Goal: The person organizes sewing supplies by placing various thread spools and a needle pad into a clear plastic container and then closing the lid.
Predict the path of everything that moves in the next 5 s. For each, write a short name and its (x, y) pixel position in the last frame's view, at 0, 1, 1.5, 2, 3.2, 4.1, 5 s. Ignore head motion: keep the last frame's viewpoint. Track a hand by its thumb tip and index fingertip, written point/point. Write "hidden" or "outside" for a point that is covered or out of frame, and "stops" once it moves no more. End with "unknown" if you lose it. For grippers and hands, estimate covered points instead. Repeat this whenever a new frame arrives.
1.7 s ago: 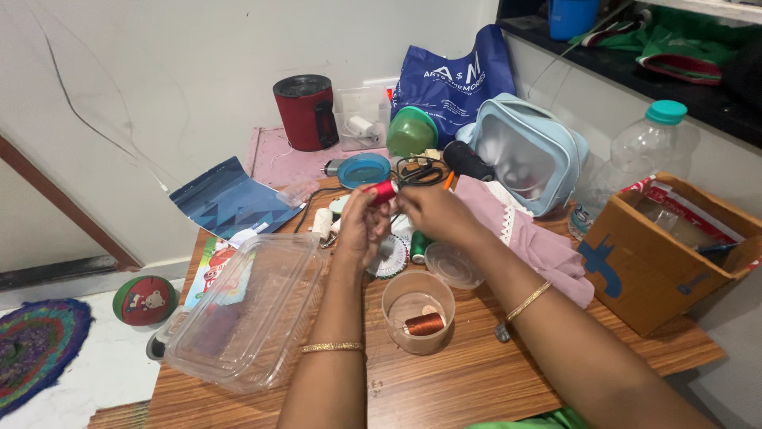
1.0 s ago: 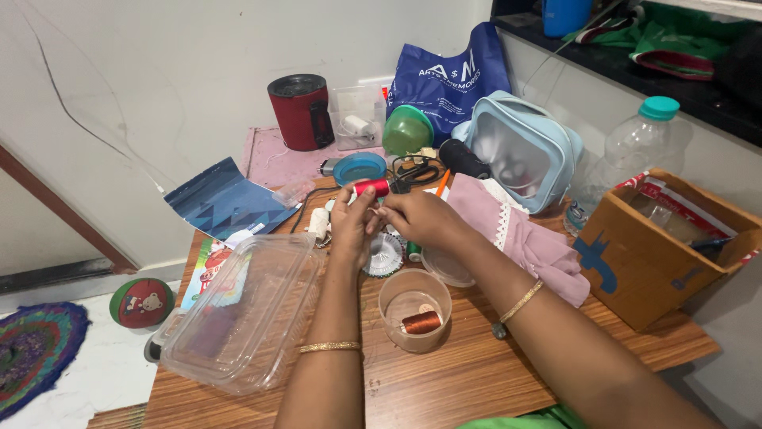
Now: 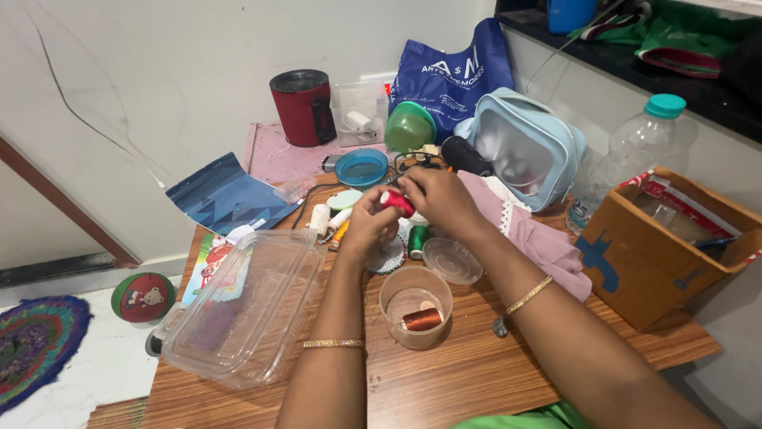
red thread spool: (398, 204) (364, 197) (374, 211) (370, 205) (372, 219) (359, 214) (362, 203)
copper-brown thread spool: (421, 319) (413, 256) (400, 187) (415, 179) (415, 180) (361, 175) (380, 180)
left hand: (401, 210)/(399, 195) (358, 197)/(375, 179) (379, 195)/(381, 181) (390, 194)/(389, 188) (375, 184)/(391, 196) (358, 181)/(361, 176) (384, 191)/(371, 170)
right hand: (402, 184)/(406, 183) (423, 273)/(407, 260) (408, 195)/(401, 174) (413, 191)/(413, 158) (420, 165)/(406, 162) (419, 182)/(416, 191) (410, 177)/(405, 182)

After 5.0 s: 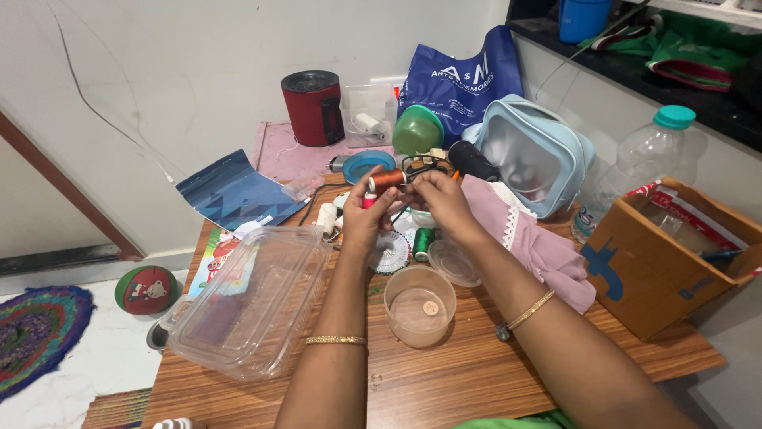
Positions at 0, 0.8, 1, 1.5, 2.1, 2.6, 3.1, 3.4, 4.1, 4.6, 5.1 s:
red thread spool: (370, 203) (369, 202) (360, 199) (363, 210) (338, 213) (339, 214) (352, 198) (396, 205) (386, 189) (375, 188) (370, 198)
copper-brown thread spool: (388, 180) (388, 185) (376, 179) (372, 184) (334, 180) (326, 181) (364, 175) (415, 191) (409, 181) (393, 175) (386, 185)
left hand: (393, 191)/(380, 170) (392, 187)/(389, 183) (377, 177)/(380, 181) (370, 184)/(376, 186) (315, 185)/(331, 177) (319, 186)/(329, 179) (373, 183)/(364, 175) (423, 202)/(414, 182) (412, 192)/(412, 176) (398, 187)/(385, 169) (392, 198)/(384, 183)
right hand: (418, 178)/(412, 183) (411, 186)/(412, 190) (421, 180)/(421, 181) (468, 156)/(456, 159) (494, 147)/(494, 161) (487, 138)/(480, 145) (457, 157)/(445, 162) (548, 10)/(541, 36) outside/(537, 1) outside (551, 21)/(553, 44)

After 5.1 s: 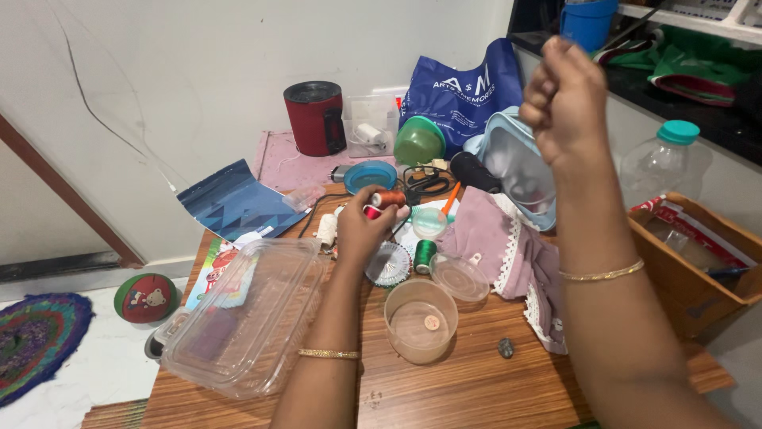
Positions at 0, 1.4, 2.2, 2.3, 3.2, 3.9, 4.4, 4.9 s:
red thread spool: (371, 212) (361, 220) (357, 218) (356, 218) (369, 231) (379, 225) (369, 230) (373, 219)
copper-brown thread spool: (388, 199) (376, 194) (367, 189) (365, 188) (378, 193) (407, 214) (378, 191) (394, 204)
left hand: (393, 212)/(386, 197) (374, 204)/(366, 191) (368, 196)/(360, 186) (368, 194)/(355, 189) (371, 199)/(377, 193) (405, 224)/(400, 200) (371, 199)/(378, 189) (399, 215)/(389, 196)
right hand: (554, 40)/(556, 62) (421, 182)/(423, 193) (406, 194)/(404, 204) (401, 196)/(400, 206) (404, 191)/(400, 195) (412, 179)/(412, 181) (409, 189)/(408, 191) (404, 182)/(405, 180)

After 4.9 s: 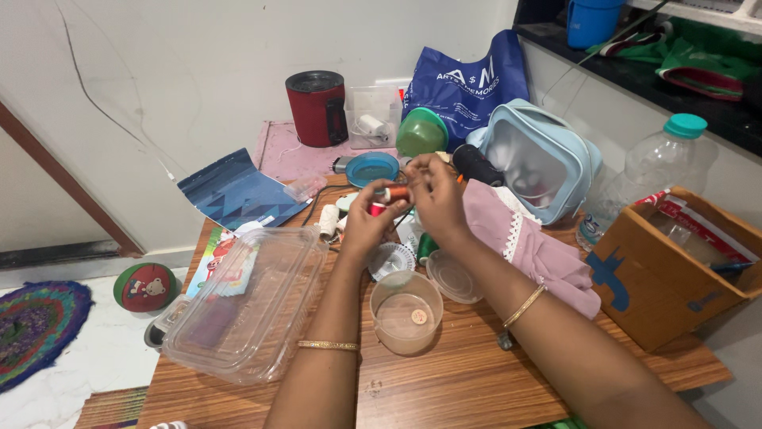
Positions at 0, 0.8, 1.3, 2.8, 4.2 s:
red thread spool: (376, 209) (370, 219) (370, 216) (356, 209) (360, 204)
copper-brown thread spool: (398, 194) (374, 177) (372, 174) (376, 189) (381, 188)
left hand: (402, 206)/(393, 186) (364, 186)/(377, 176) (356, 180)/(387, 179) (367, 185)/(364, 183) (380, 188)/(367, 184)
right hand: (409, 172)/(410, 170) (412, 182)/(409, 185) (417, 173)/(415, 177) (413, 177)/(414, 178) (411, 182)/(412, 187)

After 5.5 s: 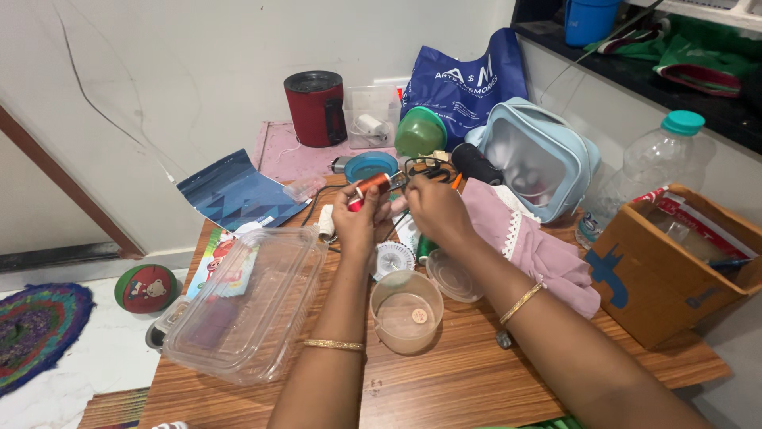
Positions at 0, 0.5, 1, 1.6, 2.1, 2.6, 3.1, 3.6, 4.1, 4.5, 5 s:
red thread spool: (356, 204) (354, 203) (366, 204) (341, 203) (336, 210) (354, 211) (363, 205) (371, 220) (385, 228) (396, 235) (412, 244)
copper-brown thread spool: (374, 185) (372, 185) (390, 189) (361, 184) (350, 187) (374, 194) (380, 200) (378, 209) hidden hidden hidden
clear rectangular plastic container with hinged lid: (244, 305) (244, 305) (244, 305) (244, 305) (244, 305) (244, 305) (244, 305) (244, 305) (244, 305) (225, 324) (265, 260)
left hand: (375, 187)/(365, 183) (374, 186)/(363, 181) (388, 193)/(379, 185) (357, 184)/(352, 186) (337, 181)/(336, 182) (359, 185)/(357, 182) (376, 184)/(365, 176) (391, 229)/(379, 203) (400, 233)/(399, 216) (391, 224)/(387, 205) (425, 253)/(425, 227)
right hand: (411, 189)/(410, 192) (439, 176)/(438, 166) (412, 177)/(410, 184) (437, 167)/(434, 172) (429, 180)/(430, 185) (412, 186)/(411, 182) (392, 200)/(390, 195) (389, 196)/(388, 194) (347, 202)/(347, 196) (307, 273)/(284, 254) (324, 192)/(316, 178)

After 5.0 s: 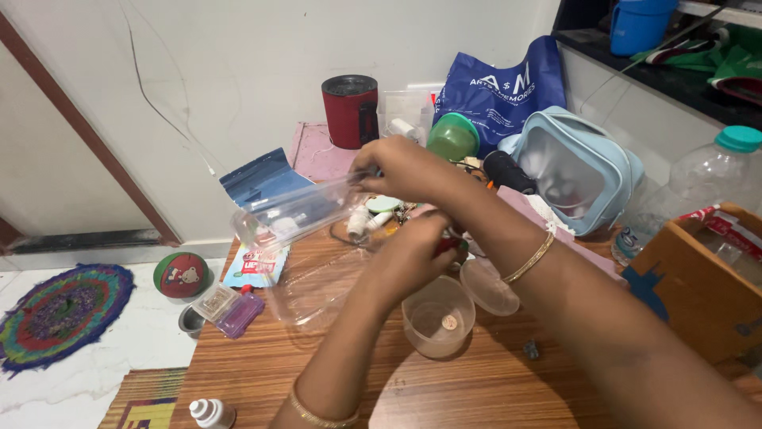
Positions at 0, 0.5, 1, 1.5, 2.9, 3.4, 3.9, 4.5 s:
red thread spool: (445, 245) (289, 209) (264, 190) (316, 207) (354, 292) (331, 293) (348, 307) (355, 317)
copper-brown thread spool: hidden (307, 200) (281, 183) (330, 204) (371, 274) (367, 283) (363, 291) (366, 304)
clear rectangular plastic container with hinged lid: (310, 250) (314, 211) (309, 200) (350, 155) (367, 229) (368, 229) (366, 234) (368, 246)
left hand: (458, 255)/(458, 229) (322, 212)/(310, 191) (296, 186)/(269, 159) (334, 221)/(328, 201) (376, 286)/(381, 264) (362, 278)/(364, 259) (363, 297)/(368, 281) (342, 302)/(383, 296)
right hand: (361, 190)/(354, 177) (371, 159)/(372, 151) (421, 187)/(414, 171) (444, 134)/(444, 122) (420, 170)/(425, 167) (425, 172)/(426, 174) stops

